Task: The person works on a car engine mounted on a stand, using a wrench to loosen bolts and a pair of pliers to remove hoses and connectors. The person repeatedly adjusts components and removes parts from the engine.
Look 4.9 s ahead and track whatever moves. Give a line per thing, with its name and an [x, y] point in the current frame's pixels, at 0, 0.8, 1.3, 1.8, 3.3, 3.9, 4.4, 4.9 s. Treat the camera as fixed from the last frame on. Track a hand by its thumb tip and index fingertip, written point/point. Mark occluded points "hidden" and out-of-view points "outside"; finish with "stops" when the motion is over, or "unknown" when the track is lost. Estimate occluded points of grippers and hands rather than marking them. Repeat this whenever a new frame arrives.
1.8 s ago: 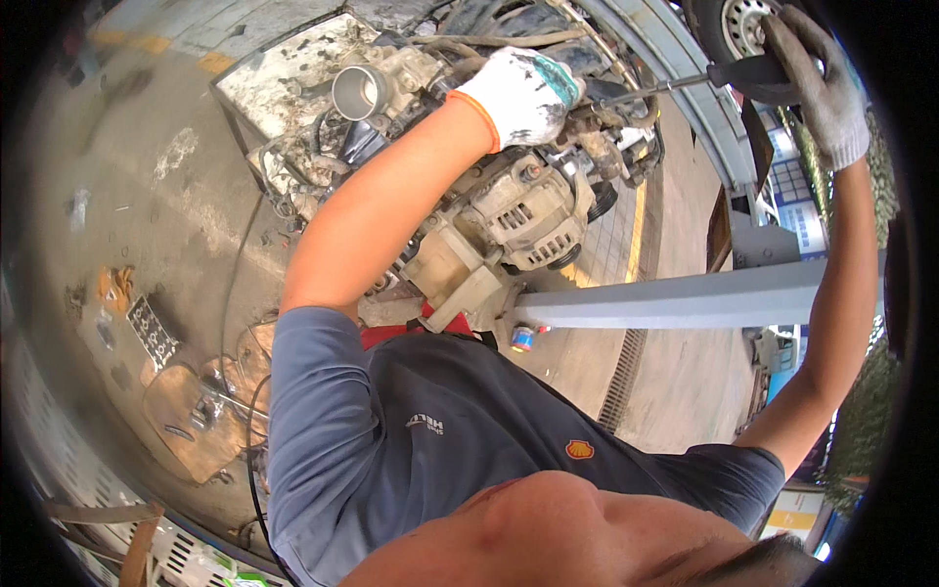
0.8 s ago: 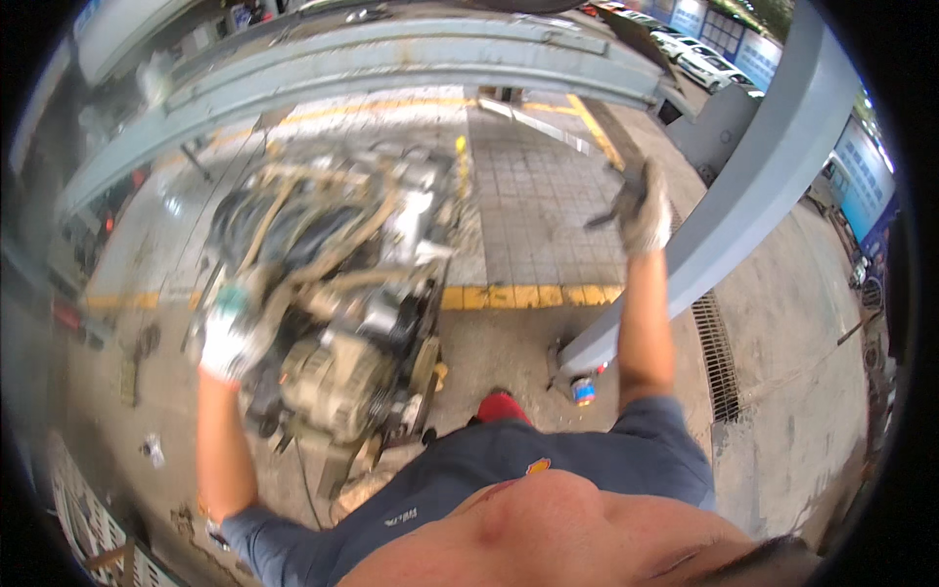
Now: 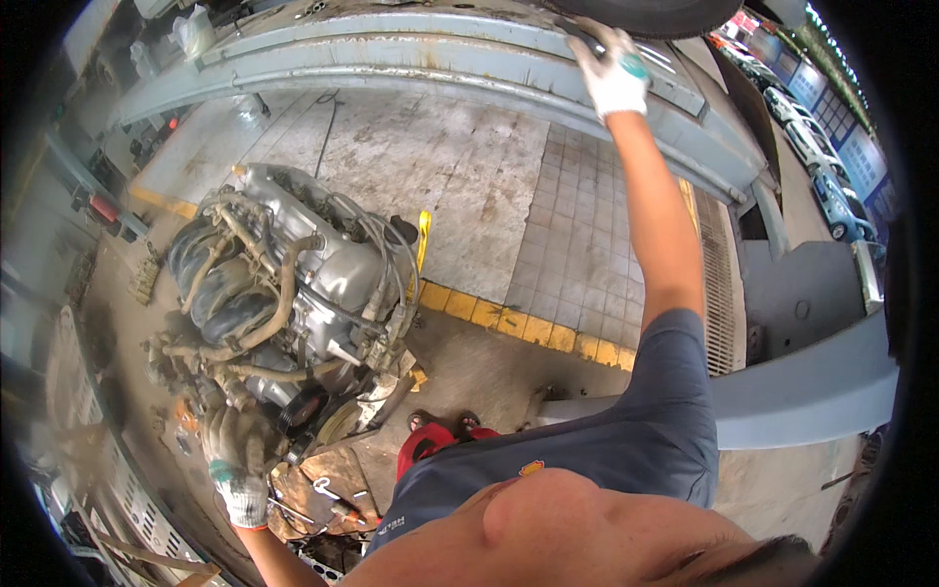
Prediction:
silver slip-joint pliers: hidden hidden hidden [422, 554] [472, 348] [406, 309] [439, 311] [486, 291]
dirty engine valve cover: hidden hidden hidden [379, 343] [379, 343] [377, 334] [402, 324] [427, 295]
left hand: [254, 436]/[230, 411] [261, 438]/[227, 431] [389, 462]/[358, 463] [441, 558]/[420, 553] [453, 466]/[447, 459] [471, 475]/[464, 474] [468, 415]/[460, 409] [462, 330]/[461, 324]
right hand: [570, 40]/[582, 22] [631, 40]/[633, 30] [643, 37]/[650, 20] [436, 545]/[421, 545] [461, 361]/[462, 363] [402, 325]/[409, 314] [428, 321]/[436, 312] [472, 298]/[482, 288]

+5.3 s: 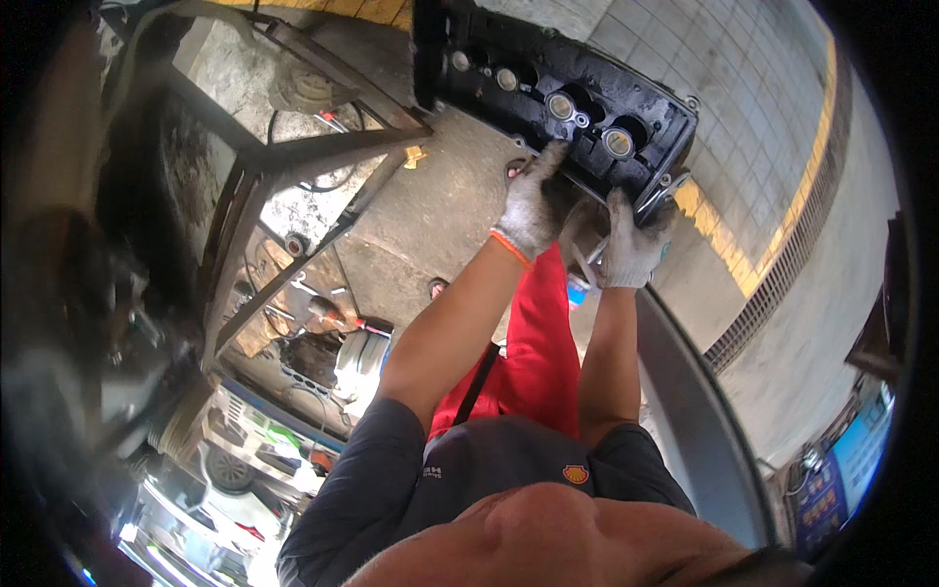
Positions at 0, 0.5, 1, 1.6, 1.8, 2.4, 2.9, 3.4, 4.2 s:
silver slip-joint pliers: [662, 197] [494, 348] [451, 320] [430, 305] [479, 301] [455, 310] [464, 313] [450, 310] [455, 319]
dirty engine valve cover: [555, 100] [487, 288] [479, 271] [468, 266] [466, 256] [431, 251] [422, 254] [425, 257] [443, 270]
curved rubber breather hose: hidden [491, 199] [436, 239] [381, 320] [385, 299] [379, 251] [380, 251] [382, 251] [389, 264]
left hand: [553, 145]/[573, 130] [479, 298]/[504, 294] [450, 278]/[467, 279] [401, 300]/[417, 293] [389, 289]/[410, 287] [393, 266]/[398, 253] [374, 272]/[371, 271] [401, 290]/[405, 279] [429, 317]/[426, 306]
right hand: [613, 193]/[652, 187] [490, 354]/[505, 336] [450, 328]/[457, 312] [423, 314]/[424, 305] [459, 309]/[461, 295] [442, 310]/[441, 304] [451, 321]/[456, 319] [453, 336]/[448, 333] [477, 348]/[478, 345]

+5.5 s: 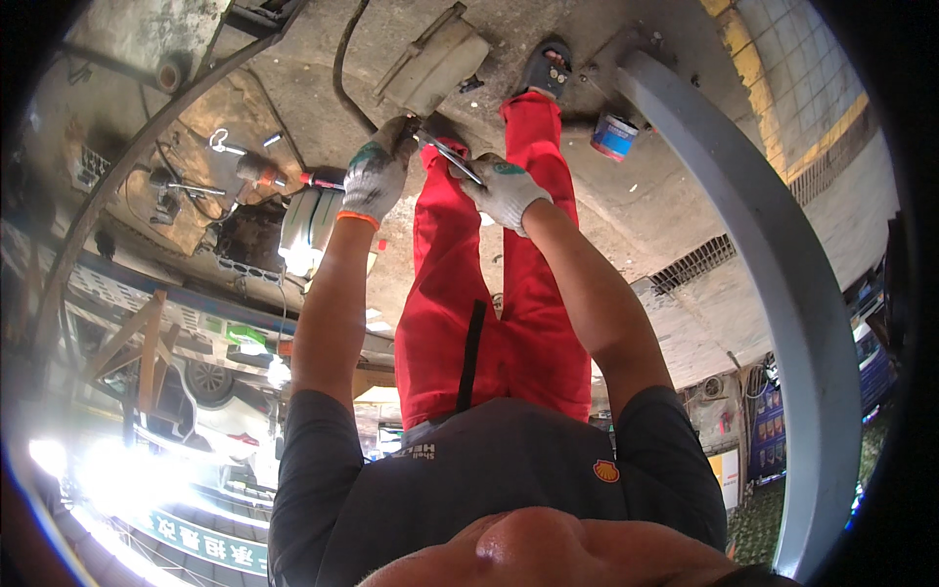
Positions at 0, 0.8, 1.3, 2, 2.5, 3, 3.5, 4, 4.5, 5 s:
silver slip-joint pliers: [450, 157] [469, 162] [471, 182] [458, 82] [481, 66] [488, 61] [643, 234] [664, 234] [555, 286] [228, 422]
dirty engine valve cover: [434, 66] [437, 80] [466, 96] [470, 91] [481, 75] [504, 62] [631, 278] [582, 482] stops
curved rubber breather hose: [339, 76] [356, 76] [396, 86] [401, 68] [367, 59] [298, 130] [265, 230] [334, 300] [272, 371] [193, 433]
left hand: [411, 142]/[404, 122] [427, 163]/[427, 137] [433, 149]/[441, 154] [442, 157]/[450, 155] [447, 153]/[436, 146] [230, 253]/[242, 231] [269, 293]/[279, 282] [274, 355]/[268, 336] [266, 429]/[256, 409] [203, 450]/[196, 430]
right hand: [464, 185]/[473, 181] [488, 189]/[505, 184] [492, 203]/[506, 200] [484, 113]/[492, 93] [512, 99]/[516, 77] [488, 98]/[504, 83] [620, 255]/[630, 244] [646, 247]/[648, 244] [553, 312]/[557, 297] [286, 438]/[266, 399]

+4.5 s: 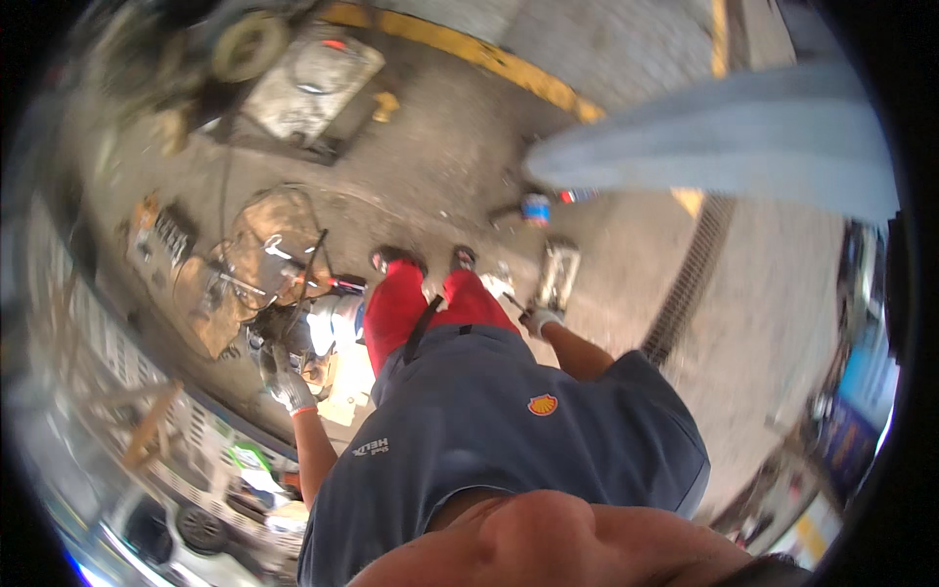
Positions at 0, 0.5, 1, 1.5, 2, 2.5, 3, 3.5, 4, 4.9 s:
silver slip-joint pliers: [519, 305] [325, 168] [155, 262] [131, 200] [93, 138] [85, 72] [119, 1] hidden hidden outside
curved rubber breather hose: [304, 291] [200, 350] [139, 295] [91, 202] [73, 147] [58, 107] hidden hidden outside hidden
left hand: [275, 350]/[270, 344] [198, 374]/[199, 365] [120, 293]/[112, 285] [78, 184]/[75, 178] [66, 129]/[69, 117] unknown
right hand: [524, 326]/[525, 318] [336, 206]/[337, 185] [175, 280]/[175, 281] [139, 229]/[136, 211] [86, 174]/[96, 147] [74, 106]/[82, 77] [101, 28]/[116, 8] unknown

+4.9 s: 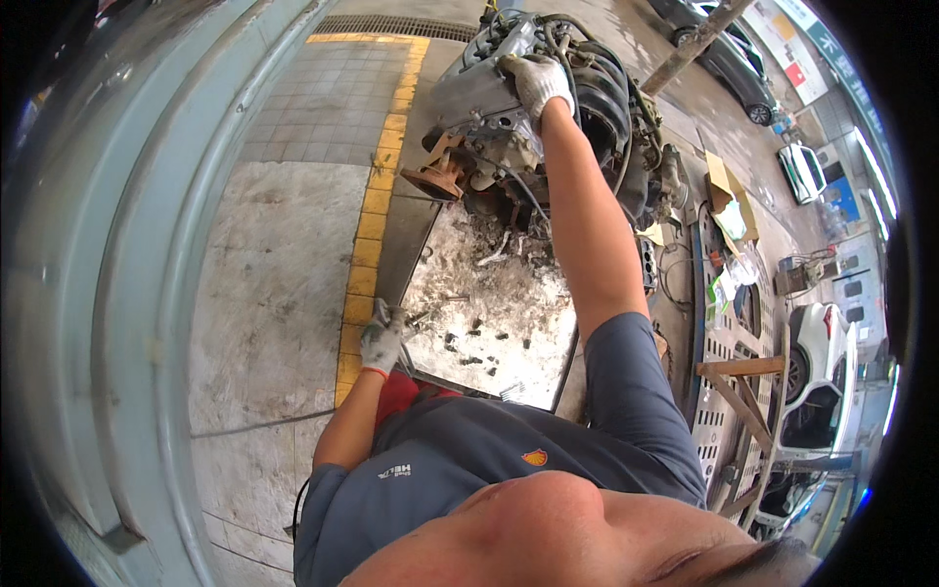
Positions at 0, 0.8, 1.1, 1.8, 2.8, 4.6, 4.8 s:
left hand: [399, 310]/[388, 311] [418, 317]/[414, 323] [417, 316]/[417, 319] [415, 325]/[409, 318] [417, 316]/[417, 320] stops
right hand: [502, 54]/[507, 60] [516, 67]/[526, 56] [526, 58]/[535, 58] [550, 78]/[547, 77] [532, 62]/[536, 72] [515, 59]/[527, 43] [519, 57]/[533, 44]

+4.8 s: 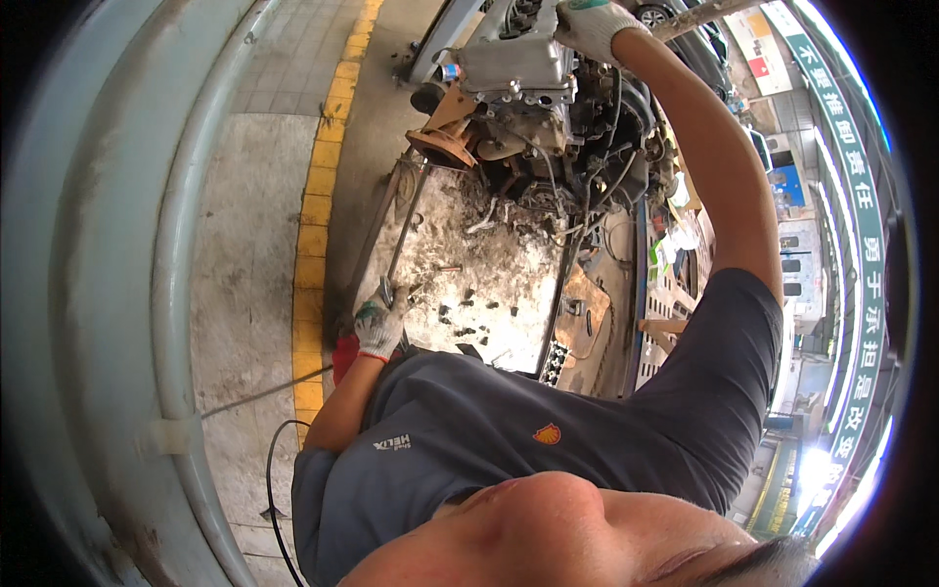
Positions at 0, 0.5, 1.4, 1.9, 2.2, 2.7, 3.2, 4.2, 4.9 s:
silver slip-joint pliers: [386, 296] [387, 299] [384, 295] [343, 313] [304, 332] [331, 272] [584, 172] [633, 73] [610, 51]
curved rubber breather hose: hidden hidden hidden [380, 341] [310, 360] [364, 378] [577, 187] [600, 128] [595, 155]
left hand: [408, 289]/[398, 293] [405, 293]/[398, 292] [401, 290]/[398, 293] [348, 295]/[338, 303] [294, 306]/[300, 297] [345, 240]/[337, 198] [730, 90]/[689, 7] [586, 35]/[575, 28] [561, 31]/[563, 28]
right hand: [559, 33]/[572, 22] [567, 29]/[573, 23] [589, 28]/[590, 16] [581, 315]/[573, 287] [502, 351]/[486, 322] [407, 372]/[393, 269] [529, 245]/[515, 166] [636, 121]/[652, 92] [609, 75]/[614, 48]

